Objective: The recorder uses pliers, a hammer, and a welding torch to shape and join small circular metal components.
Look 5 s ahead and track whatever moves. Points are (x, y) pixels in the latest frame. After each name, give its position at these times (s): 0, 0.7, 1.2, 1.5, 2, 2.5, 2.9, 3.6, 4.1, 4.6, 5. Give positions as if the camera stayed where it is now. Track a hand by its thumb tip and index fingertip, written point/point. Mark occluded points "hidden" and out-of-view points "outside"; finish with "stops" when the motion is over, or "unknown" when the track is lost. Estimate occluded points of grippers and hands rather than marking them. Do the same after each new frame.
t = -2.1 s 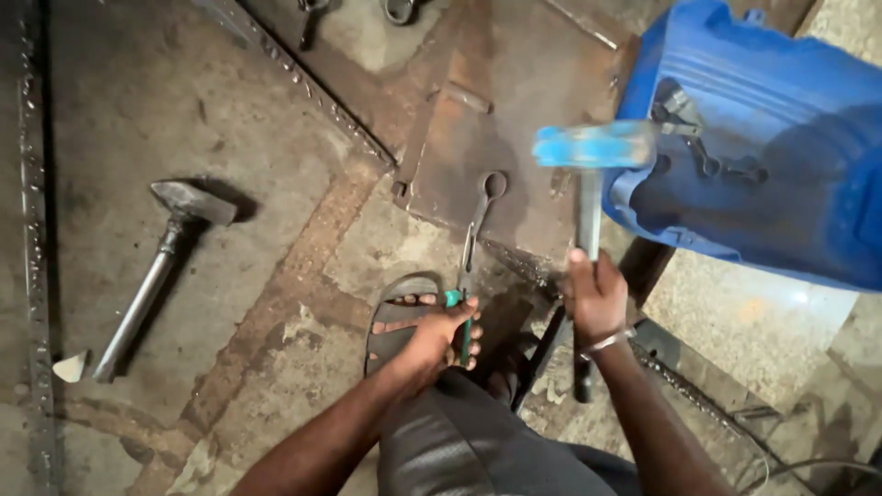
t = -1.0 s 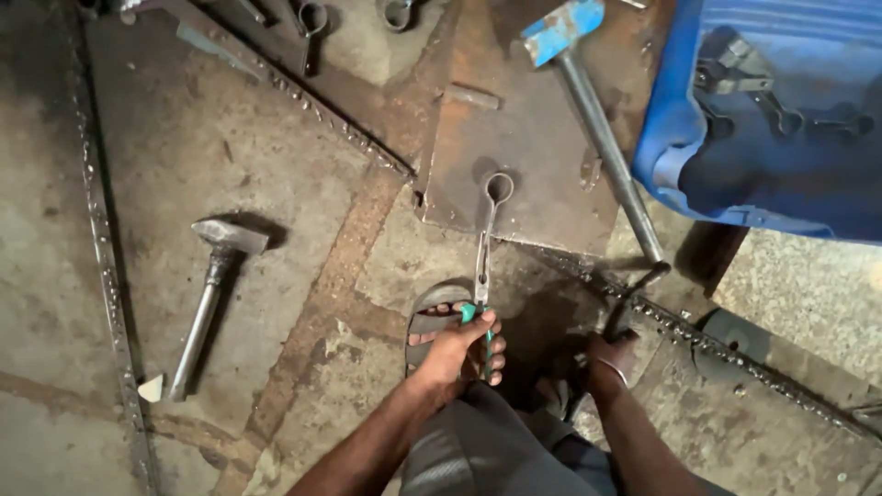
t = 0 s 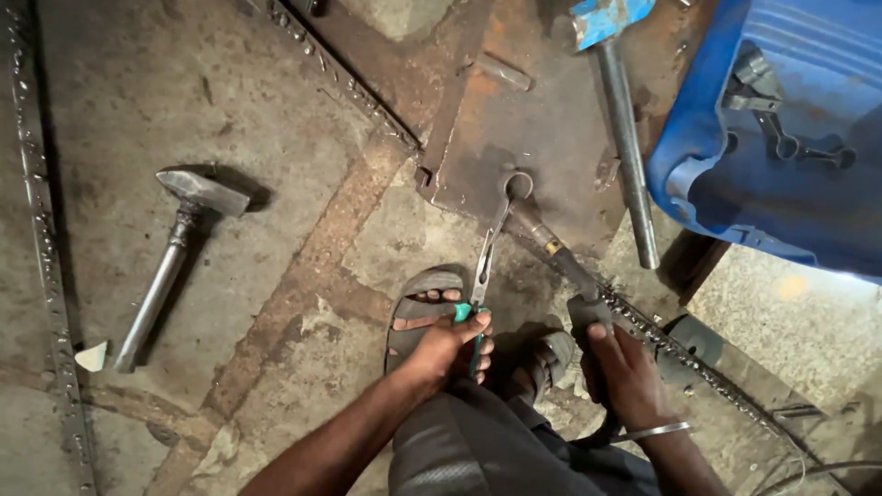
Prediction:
green-handled pliers: (478, 292) (478, 294) (481, 295) (481, 296) (481, 295) (478, 294) (479, 292) (445, 252) (467, 254) (488, 256) (498, 251)
metal ring clamp: (513, 196) (514, 195) (515, 193) (515, 193) (515, 195) (515, 196) (517, 193) (489, 148) (514, 154) (522, 151) (522, 151)
welding torch: (583, 293) (582, 292) (587, 295) (589, 294) (588, 294) (584, 291) (630, 282) (571, 266) stops
left hand: (486, 314)/(484, 332) (489, 316)/(487, 331) (490, 316)/(489, 332) (489, 317)/(488, 332) (489, 317)/(488, 332) (488, 316)/(485, 332) (489, 312)/(487, 329) (462, 267)/(455, 280) (474, 307)/(445, 260) (477, 284)/(477, 282) (483, 280)/(495, 274)
right hand: (596, 328)/(592, 357) (596, 327)/(589, 352) (600, 327)/(592, 361) (600, 327)/(590, 358) (599, 327)/(587, 354) (597, 326)/(589, 357) (617, 316)/(611, 325) (496, 279)/(494, 267) (463, 275)/(460, 263) (484, 274)/(478, 266) (495, 268)/(488, 262)

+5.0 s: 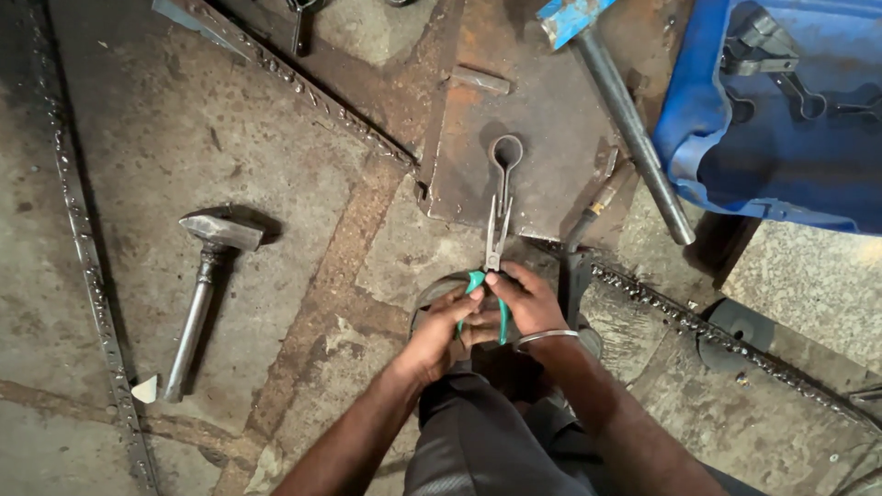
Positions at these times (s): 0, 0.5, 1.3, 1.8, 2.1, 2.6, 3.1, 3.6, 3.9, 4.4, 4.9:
blue-headed sledgehammer: (611, 90) (611, 90) (611, 90) (611, 90) (611, 90) (611, 90) (599, 74) (613, 158) (600, 170) (675, 118) (578, 109)
green-handled pliers: (492, 262) (492, 260) (486, 271) (482, 267) (441, 242) (403, 160) (382, 133) (385, 123) stops
metal ring clamp: (506, 163) (509, 160) (506, 160) (506, 156) (493, 114) (493, 56) (487, 56) (477, 56) (475, 61) (476, 53) (466, 47)
left hand: (478, 292)/(491, 285) (486, 289)/(508, 296) (480, 301)/(497, 299) (483, 299)/(491, 308) (447, 270)/(449, 282) (400, 184)/(388, 203) (371, 165)/(343, 168) (365, 155)/(341, 162) (366, 156)/(344, 161) (369, 160)/(344, 164) (363, 157)/(336, 162)
right hand: (491, 278)/(485, 274) (491, 275)/(486, 273) (486, 286)/(479, 285) (497, 273)/(494, 263) (650, 184)/(671, 166) (644, 222)/(671, 184) (656, 205)/(680, 173) (558, 273)/(559, 274) (579, 260)/(565, 265) (636, 221)/(607, 234) (573, 186)/(561, 212)

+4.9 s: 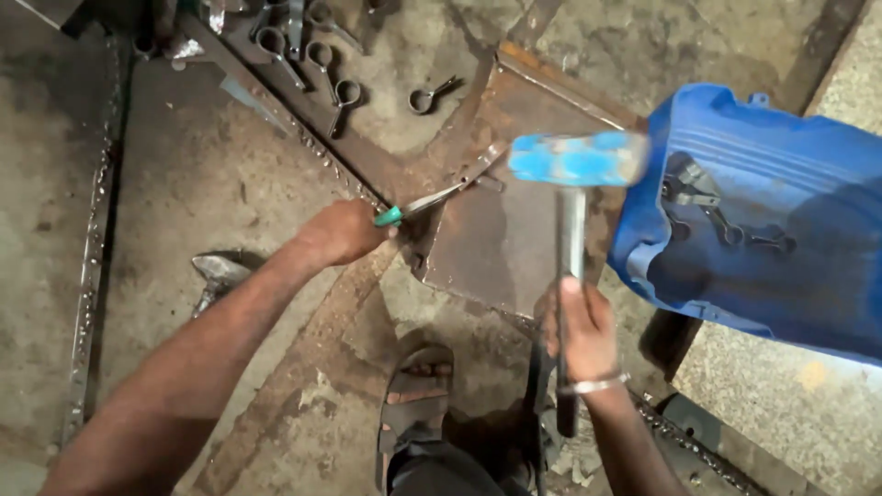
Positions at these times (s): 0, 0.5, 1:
blue-headed sledgehammer: (572, 218) (587, 251) (594, 209)
green-handled pliers: (409, 208) (439, 258) (448, 295)
metal ring clamp: (487, 161) (475, 163) (489, 200)
left hand: (393, 230)/(367, 231) (435, 280)/(446, 304) (444, 317)/(452, 339)
right hand: (565, 275)/(554, 296) (579, 317)/(558, 324) (589, 259)/(611, 273)

